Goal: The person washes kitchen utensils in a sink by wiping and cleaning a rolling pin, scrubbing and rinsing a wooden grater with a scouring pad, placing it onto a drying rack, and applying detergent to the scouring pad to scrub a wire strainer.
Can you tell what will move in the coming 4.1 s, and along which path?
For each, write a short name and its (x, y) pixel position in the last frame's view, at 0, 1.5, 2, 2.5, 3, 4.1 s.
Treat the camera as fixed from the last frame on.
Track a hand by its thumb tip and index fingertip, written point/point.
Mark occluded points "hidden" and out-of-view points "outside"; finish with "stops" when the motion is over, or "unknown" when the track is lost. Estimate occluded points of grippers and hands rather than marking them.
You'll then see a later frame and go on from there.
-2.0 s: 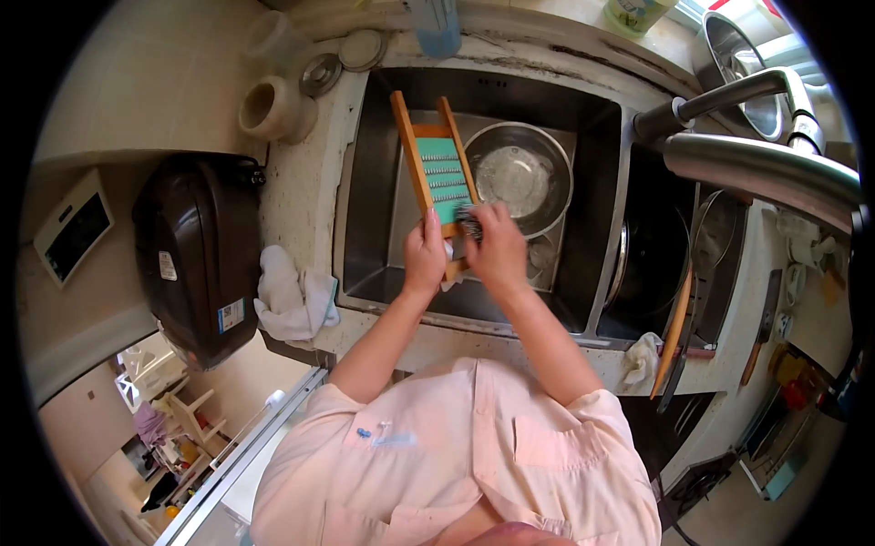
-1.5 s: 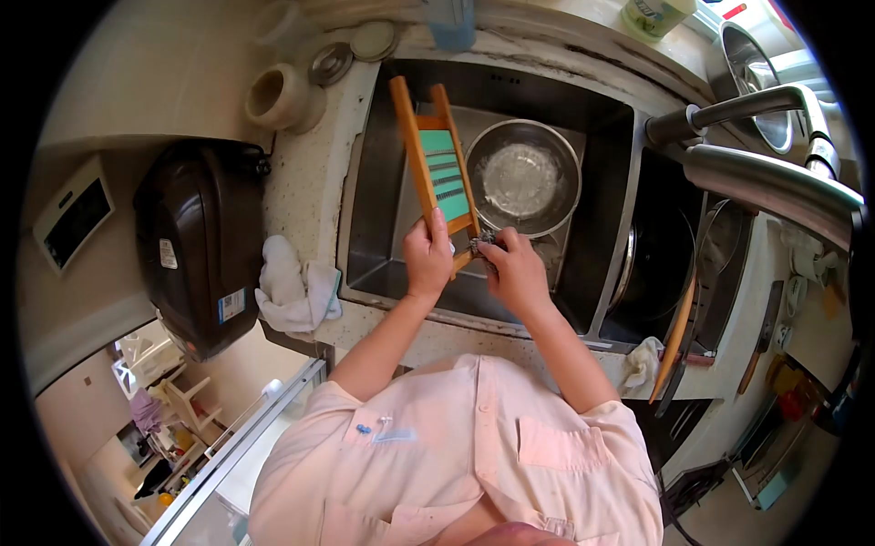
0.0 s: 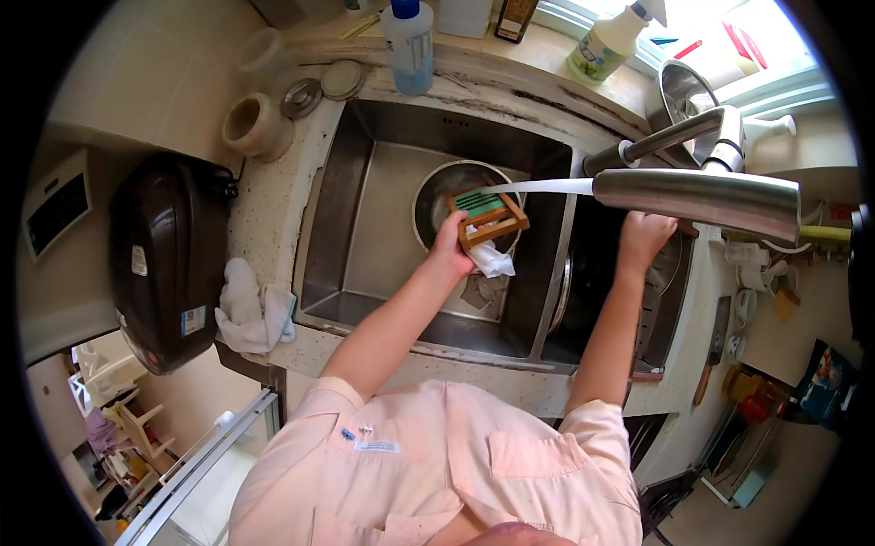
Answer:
wooden grater with green plate: (485, 213) (472, 179) (455, 211) (503, 222) (438, 192) (524, 270)
small white wipe: (491, 259) (443, 233) (437, 239) (470, 257) (427, 239) (479, 302)
left hand: (467, 211)/(477, 214) (423, 188)/(431, 187) (405, 183)/(445, 190) (464, 209)/(479, 209) (399, 210)/(407, 204) (483, 253)/(496, 257)
right hand: (648, 195)/(659, 194) (539, 183)/(541, 171) (509, 252)/(509, 235) (585, 261)/(596, 241) (498, 181)/(511, 172) (646, 180)/(651, 174)

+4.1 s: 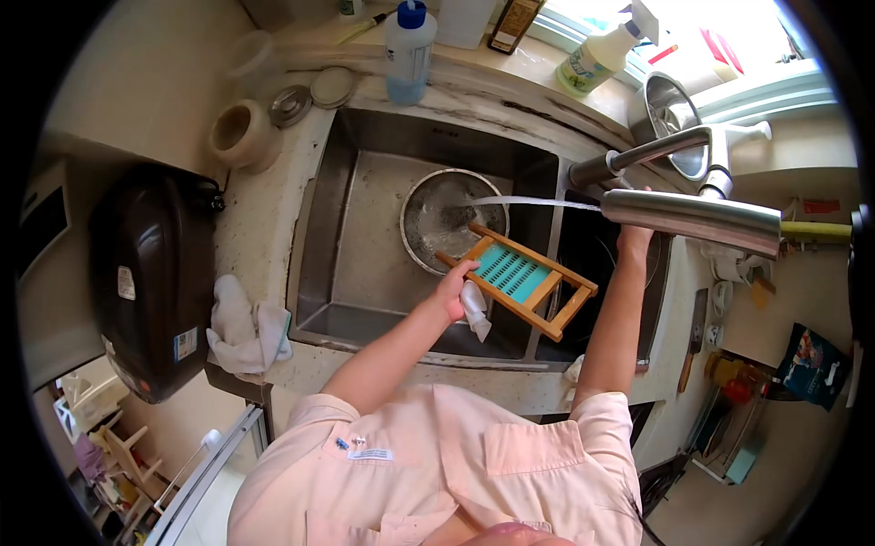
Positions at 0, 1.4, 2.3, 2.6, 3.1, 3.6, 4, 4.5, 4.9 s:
wooden grater with green plate: (517, 276) (488, 387) (533, 391) (547, 395) (550, 399) (548, 403) (541, 404) (537, 406) (529, 409)
small white wipe: (474, 308) (393, 318) (372, 292) (385, 307) (363, 261) (355, 285) (353, 289) (360, 297) (367, 304)
left hand: (476, 261)/(489, 265) (405, 264)/(421, 243) (356, 261)/(367, 258) (355, 258)/(365, 271) (364, 256)/(369, 244) (353, 269)/(361, 276) (352, 270)/(357, 275) (345, 264)/(360, 285) (361, 260)/(376, 260)
right hand: (631, 188)/(635, 182) (546, 414)/(579, 402) (578, 416)/(598, 409) (587, 424)/(607, 417) (589, 432)/(608, 424) (591, 436)/(610, 429) (584, 438)/(604, 430) (578, 439)/(600, 431) (572, 443)/(594, 435)

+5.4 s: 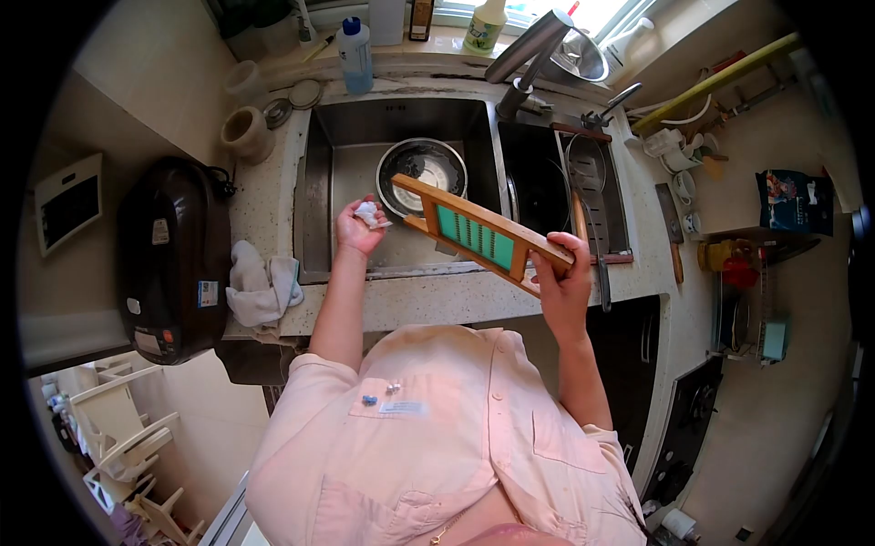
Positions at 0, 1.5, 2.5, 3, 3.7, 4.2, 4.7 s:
wooden grater with green plate: (479, 235) (488, 227) (483, 222) (467, 170) (473, 177) (485, 206) (489, 215)
small white wipe: (369, 214) hidden hidden (347, 216) (351, 223) (348, 217) (345, 211)
left hand: (357, 200)/(369, 197) (355, 196)/(360, 213) (382, 197)/(387, 211) (342, 195)/(354, 193) (350, 199)/(357, 197) (401, 205)/(404, 212) (345, 180)/(355, 181)
right hand: (534, 255)/(551, 239) (548, 254)/(568, 237) (539, 241)/(555, 224) (540, 225)/(574, 209) (551, 226)/(577, 216) (538, 223)/(554, 212) (526, 232)/(545, 218)

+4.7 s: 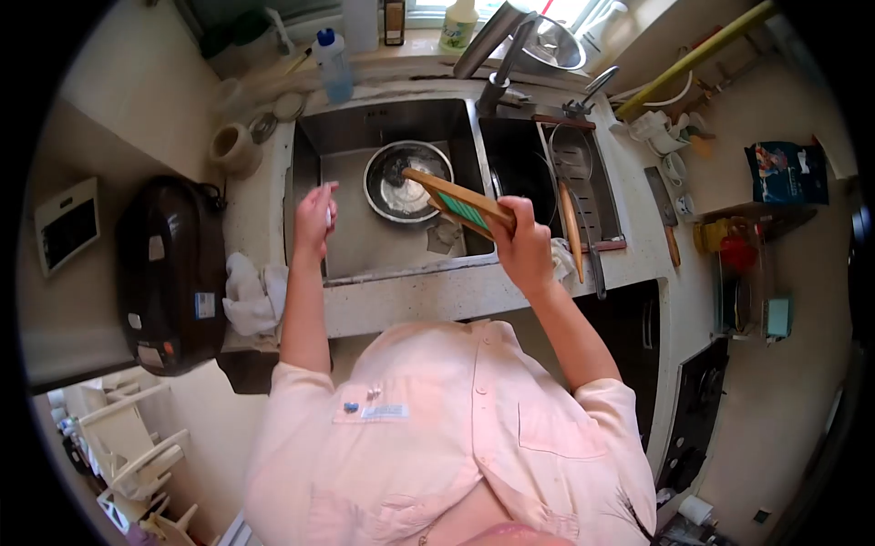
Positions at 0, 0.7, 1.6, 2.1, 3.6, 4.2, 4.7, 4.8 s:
wooden grater with green plate: (463, 206) (491, 214) (700, 330) (725, 298) (745, 287) (785, 263) (783, 249) (782, 248)
small white wipe: (330, 216) hidden hidden (715, 281) hidden (780, 256) hidden hidden
left hand: (328, 186)/(338, 187) (324, 193)/(328, 190) (688, 327)/(701, 326) (724, 292)/(718, 289) (736, 294)/(733, 294) (783, 265)/(776, 260) (785, 245)/(782, 241) (785, 244)/(781, 240)
right hand: (503, 221)/(519, 205) (500, 238)/(521, 223) (712, 367)/(708, 364) (719, 328)/(713, 322) (731, 317)/(729, 310) (750, 304)/(754, 296) (725, 339)/(727, 333) (724, 341)/(725, 336)

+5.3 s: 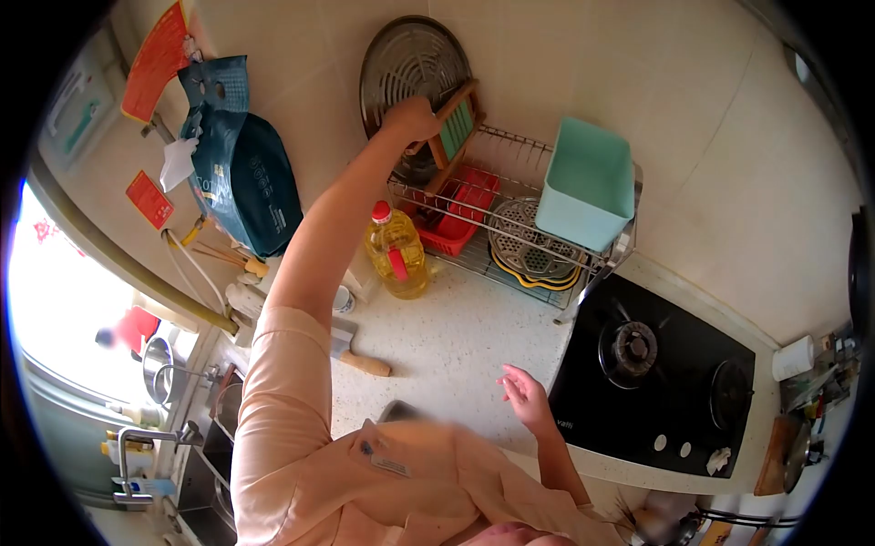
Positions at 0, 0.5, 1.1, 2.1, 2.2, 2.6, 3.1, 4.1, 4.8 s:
wooden grater with green plate: (455, 132) (442, 86) (443, 104) (438, 110) (437, 111) (436, 111) (436, 111) hidden hidden
wooden rolling pin: (274, 480) (274, 480) (274, 480) (274, 480) (274, 480) (274, 480) (274, 480) (270, 480) (256, 499)
left hand: (433, 127)/(418, 128) (448, 139)/(432, 132) (444, 155)/(432, 142) (442, 123)/(426, 133) (442, 126)/(424, 136) (446, 131)/(429, 133) (424, 383)/(420, 394) (279, 493)/(275, 497) (254, 507)/(262, 508)
right hand: (506, 382)/(505, 367) (500, 379)/(499, 366) (500, 378)/(499, 365) (504, 380)/(503, 368) (503, 382)/(500, 370) (501, 381)/(499, 371) (469, 378)/(465, 369) (303, 505)/(305, 490) (284, 506)/(277, 494)

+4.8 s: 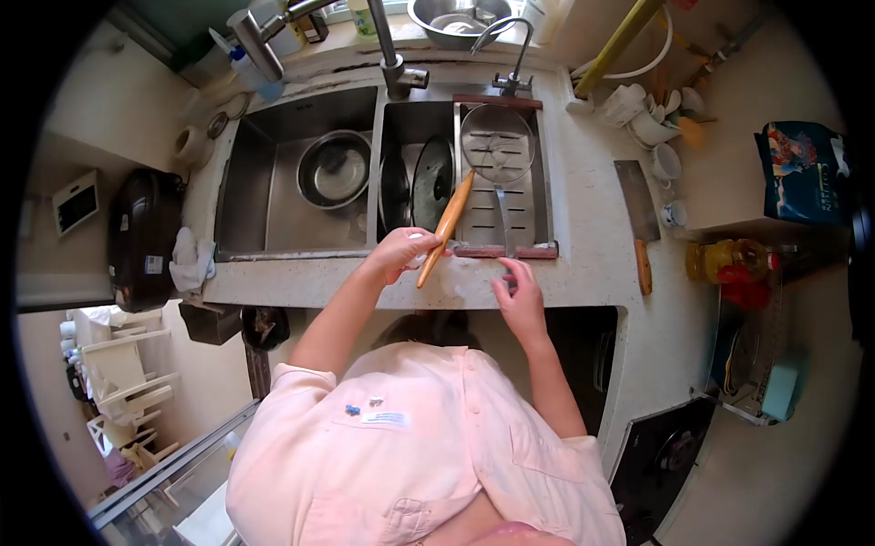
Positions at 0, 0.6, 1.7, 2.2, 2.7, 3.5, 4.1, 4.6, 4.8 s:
small white wipe: (417, 250) (332, 257) (293, 221) (291, 204) (291, 188) (290, 160) (317, 132) stops
wooden rolling pin: (446, 228) (341, 205) (270, 184) (256, 157) (260, 160) (260, 131) (289, 109) stops
metal faucet lever: (416, 79) (416, 79) hidden hidden hidden (434, 93) (438, 85) (441, 87) (448, 88)
left hand: (441, 236)/(441, 243) (353, 258)/(355, 245) (297, 204)/(302, 208) (292, 188)/(298, 190) (278, 205)/(282, 188) (295, 149)/(299, 149) (317, 121)/(316, 121) (317, 117)/(319, 117) (317, 115)/(319, 114)
right hand: (494, 280)/(502, 261) (459, 262)/(466, 246) (324, 165)/(333, 160) (278, 170)/(273, 180) (355, 178)/(347, 178) (407, 78)/(436, 74) (415, 73)/(424, 68) (417, 75)/(425, 68) (423, 77)/(428, 71)

